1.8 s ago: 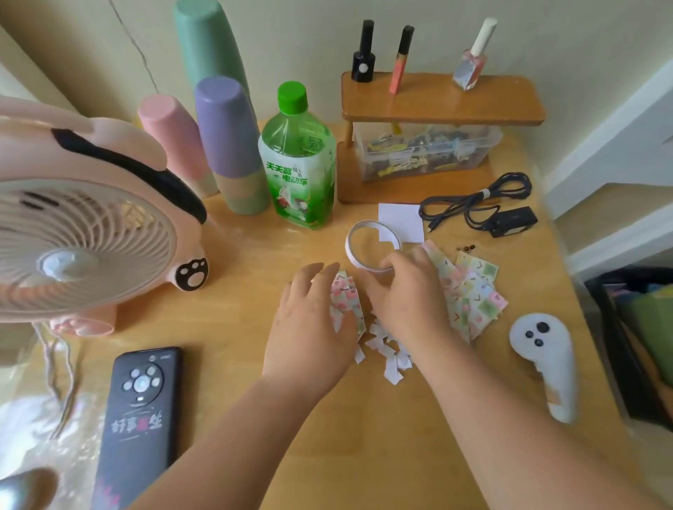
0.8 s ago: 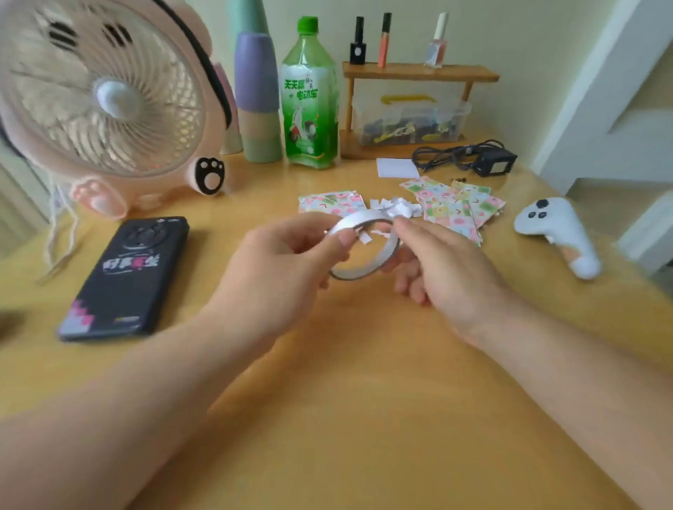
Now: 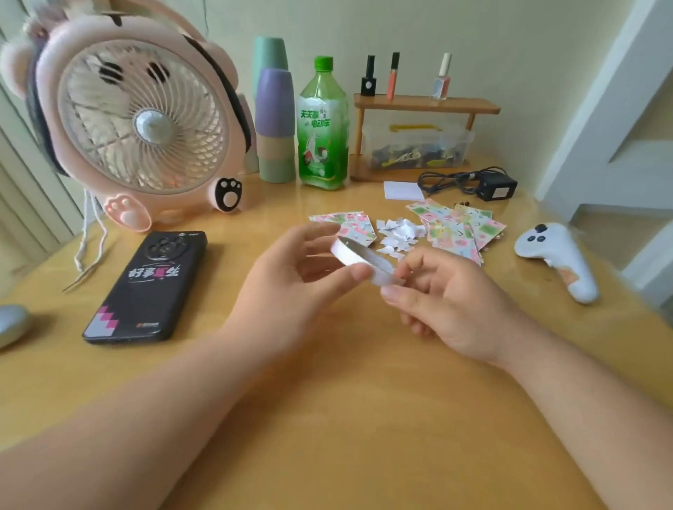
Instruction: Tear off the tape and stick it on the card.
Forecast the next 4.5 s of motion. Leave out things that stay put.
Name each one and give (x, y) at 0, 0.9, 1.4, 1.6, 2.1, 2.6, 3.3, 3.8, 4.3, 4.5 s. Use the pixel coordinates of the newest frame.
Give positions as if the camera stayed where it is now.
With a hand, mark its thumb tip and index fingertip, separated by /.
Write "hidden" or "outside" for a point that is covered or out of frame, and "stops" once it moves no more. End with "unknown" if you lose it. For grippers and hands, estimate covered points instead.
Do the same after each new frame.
white double-sided tape roll: (364, 262) (360, 287) (367, 293) (371, 300) (358, 307) (367, 309) (360, 311) (364, 307) (372, 301) (371, 305)
left hand: (374, 268)/(346, 234) (371, 325)/(355, 264) (349, 283)/(364, 282) (330, 291)/(354, 309) (358, 311)/(349, 325) (353, 310)/(357, 323) (360, 316)/(359, 326) (348, 310)/(350, 320) (362, 308)/(363, 322) (362, 309)/(364, 318)
right hand: (379, 289)/(397, 285) (368, 336)/(347, 315) (418, 304)/(392, 326) (425, 300)/(401, 320) (378, 317)/(370, 311) (409, 306)/(398, 314) (397, 313)/(389, 318) (408, 322)/(403, 323) (376, 317)/(373, 306) (389, 318)/(405, 329)

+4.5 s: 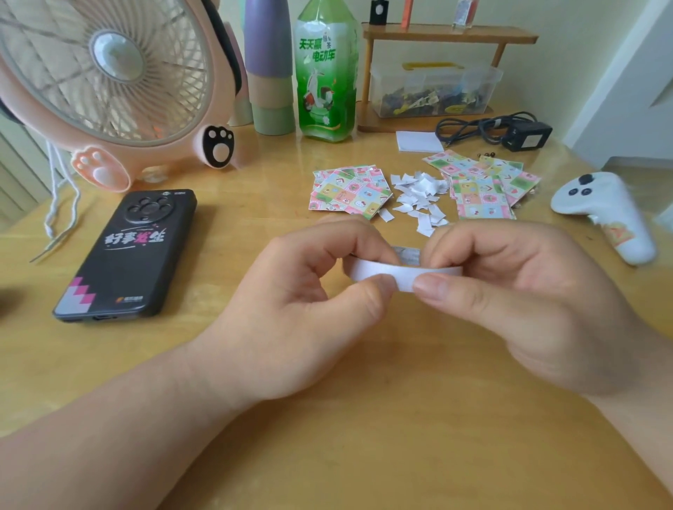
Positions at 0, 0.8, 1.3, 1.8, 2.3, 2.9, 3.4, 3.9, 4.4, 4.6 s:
white double-sided tape roll: (403, 270) (419, 240) (436, 236) (408, 258) (404, 263) (408, 287) (400, 292) (406, 283) (412, 285) (413, 286)
left hand: (391, 276)/(391, 287) (386, 252)/(362, 201) (408, 272)/(397, 254) (405, 268)/(410, 240) (402, 280)/(397, 264) (387, 259)/(389, 264) (386, 249)/(378, 242) (396, 260)/(384, 245) (392, 237)/(400, 223) (392, 230)/(402, 224)
right hand: (430, 287)/(446, 300) (413, 275)/(420, 293) (391, 288)/(397, 283) (421, 259)/(418, 211) (415, 271)/(406, 247) (423, 257)/(408, 233) (401, 256)/(409, 221) (393, 269)/(388, 232) (398, 243)/(391, 245) (396, 241)/(389, 243)

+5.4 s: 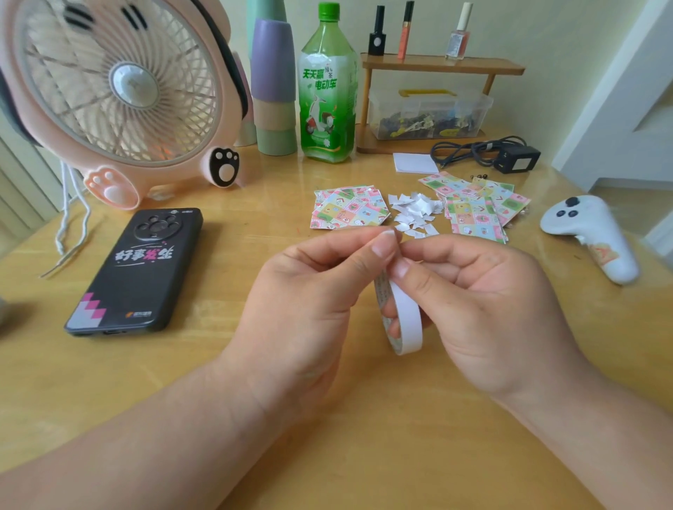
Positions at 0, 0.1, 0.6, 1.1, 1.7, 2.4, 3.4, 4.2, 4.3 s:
white double-sided tape roll: (400, 306) (399, 308) (400, 319) (398, 330) (430, 286) (511, 248) (548, 269) stops
small white piece of tape: hidden hidden hidden hidden (365, 246) (392, 269) (391, 268) (398, 257) (403, 257)
left hand: (390, 253)/(397, 248) (400, 250)/(401, 243) (396, 255)/(397, 249) (398, 249)/(395, 248) (384, 253)/(379, 251) (413, 292)/(408, 278) (396, 276)/(401, 272) (387, 284)/(402, 266) (386, 295)/(406, 263)
right hand: (395, 259)/(386, 256) (397, 256)/(386, 262) (394, 270)/(381, 279) (381, 271)/(391, 299) (408, 266)/(411, 274) (465, 250)/(501, 250) (408, 282)/(399, 272) (416, 272)/(417, 279) (416, 272)/(415, 279)

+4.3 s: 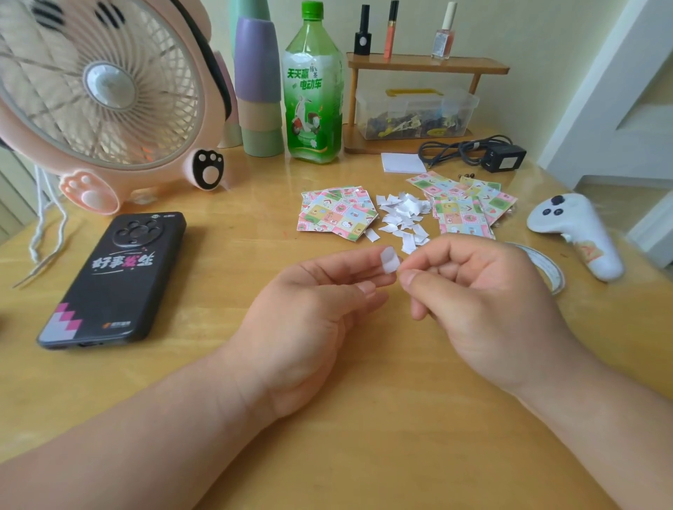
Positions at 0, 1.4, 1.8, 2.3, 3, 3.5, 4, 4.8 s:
small white piece of tape: (389, 260) (412, 261) (411, 262) (410, 263) (409, 263) (410, 269) (399, 271) (406, 267)
left hand: (373, 299)/(392, 266) (394, 331)/(429, 259) (394, 332)/(425, 258) (394, 332)/(423, 255) (394, 332)/(423, 252) (394, 328)/(417, 268) (379, 316)/(417, 272) (361, 298)/(397, 254)
right hand: (403, 275)/(401, 282) (406, 261)/(408, 280) (417, 266)/(407, 286) (413, 266)/(408, 282) (410, 263)/(407, 276) (416, 275)/(424, 290) (397, 264)/(404, 289) (421, 280)/(426, 295)

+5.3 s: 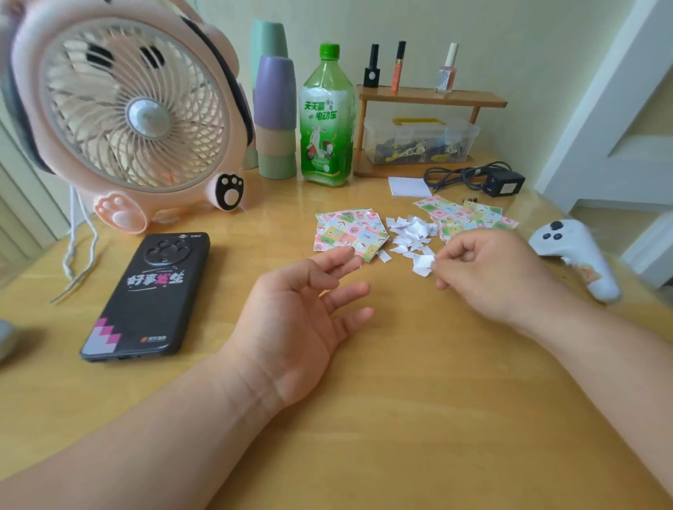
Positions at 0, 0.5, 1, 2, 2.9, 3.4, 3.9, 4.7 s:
small white piece of tape: (424, 263) (424, 233) hidden hidden hidden hidden hidden hidden
pastel cartoon-patterned card: (356, 233) (356, 233) (351, 231) (362, 188) (412, 298) (430, 316) (436, 352) (439, 345)
left hand: (336, 288)/(365, 252) (331, 280)/(351, 252) (316, 272)/(329, 247) (315, 264)/(323, 242) (377, 304)/(359, 249) (407, 310)/(389, 253) (392, 329)/(379, 261) (397, 339)/(386, 266)
right hand: (435, 267)/(432, 275) (439, 242)/(426, 240) (348, 247)/(373, 221) (367, 198)/(378, 229) (406, 309)/(420, 317) (421, 313)/(419, 288) (409, 325)/(401, 267) (410, 314)/(394, 332)

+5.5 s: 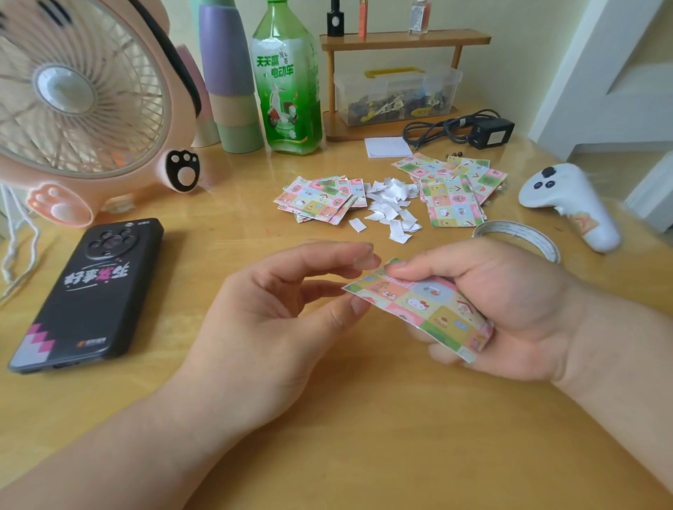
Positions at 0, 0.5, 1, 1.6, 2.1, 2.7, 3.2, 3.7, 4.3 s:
pastel cartoon-patterned card: (423, 308) (421, 306) (422, 306) (426, 306) (448, 308) (435, 310) (415, 293) (400, 287) (404, 297)
left hand: (366, 301)/(373, 264) (366, 289)/(378, 263) (366, 290)/(381, 267) (379, 301)/(387, 292) unknown
right hand: (382, 274)/(369, 294) (386, 272)/(390, 286) (388, 273)/(391, 286) (384, 287)/(398, 311) (400, 293)/(409, 326) (386, 283)/(395, 304) (388, 235)/(446, 275) (385, 237)/(432, 274) (376, 247)/(429, 281)

